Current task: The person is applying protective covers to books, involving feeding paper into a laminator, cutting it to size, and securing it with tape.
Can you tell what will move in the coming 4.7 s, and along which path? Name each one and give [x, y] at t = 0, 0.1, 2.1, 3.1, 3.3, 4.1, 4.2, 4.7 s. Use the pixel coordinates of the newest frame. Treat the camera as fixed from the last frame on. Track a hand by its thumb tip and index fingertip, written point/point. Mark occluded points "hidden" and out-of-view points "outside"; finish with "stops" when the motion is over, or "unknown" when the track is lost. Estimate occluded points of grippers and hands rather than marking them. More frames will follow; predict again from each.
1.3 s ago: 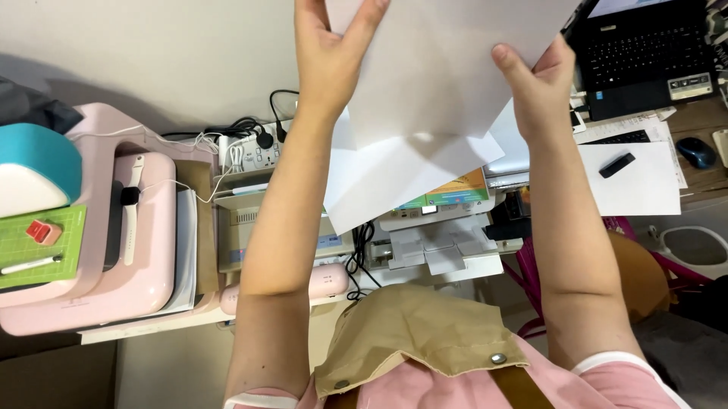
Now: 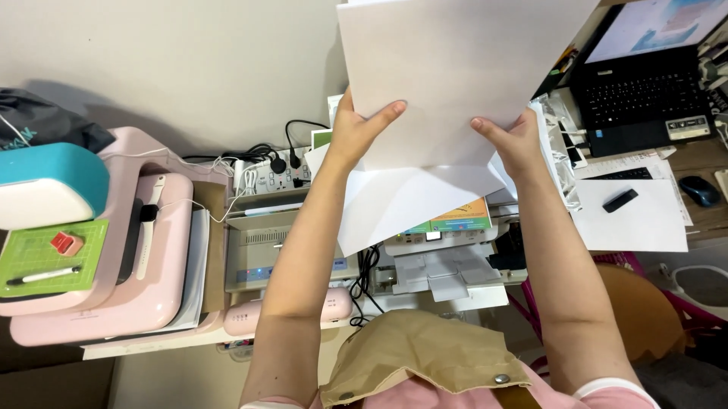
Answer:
stack of white paper: [446, 80] [444, 80] [158, 165] [390, 63] [411, 33] [414, 32] [414, 32] [412, 41]
white paper sheets: hidden hidden [488, 105] [473, 181] stops
left hand: [409, 109]/[386, 82] [406, 114]/[383, 85] [159, 259]/[87, 241] [345, 62]/[334, 64] [372, 10]/[374, 21] [389, 17]/[379, 20] [391, 20]/[384, 21] [372, 51]/[369, 39]
right hand: [463, 122]/[480, 114] [462, 122]/[477, 115] [532, 43]/[533, 40] [483, 46]/outside outside [459, 3]/[462, 5] [458, 5]/[461, 3] [452, 29]/[455, 24]

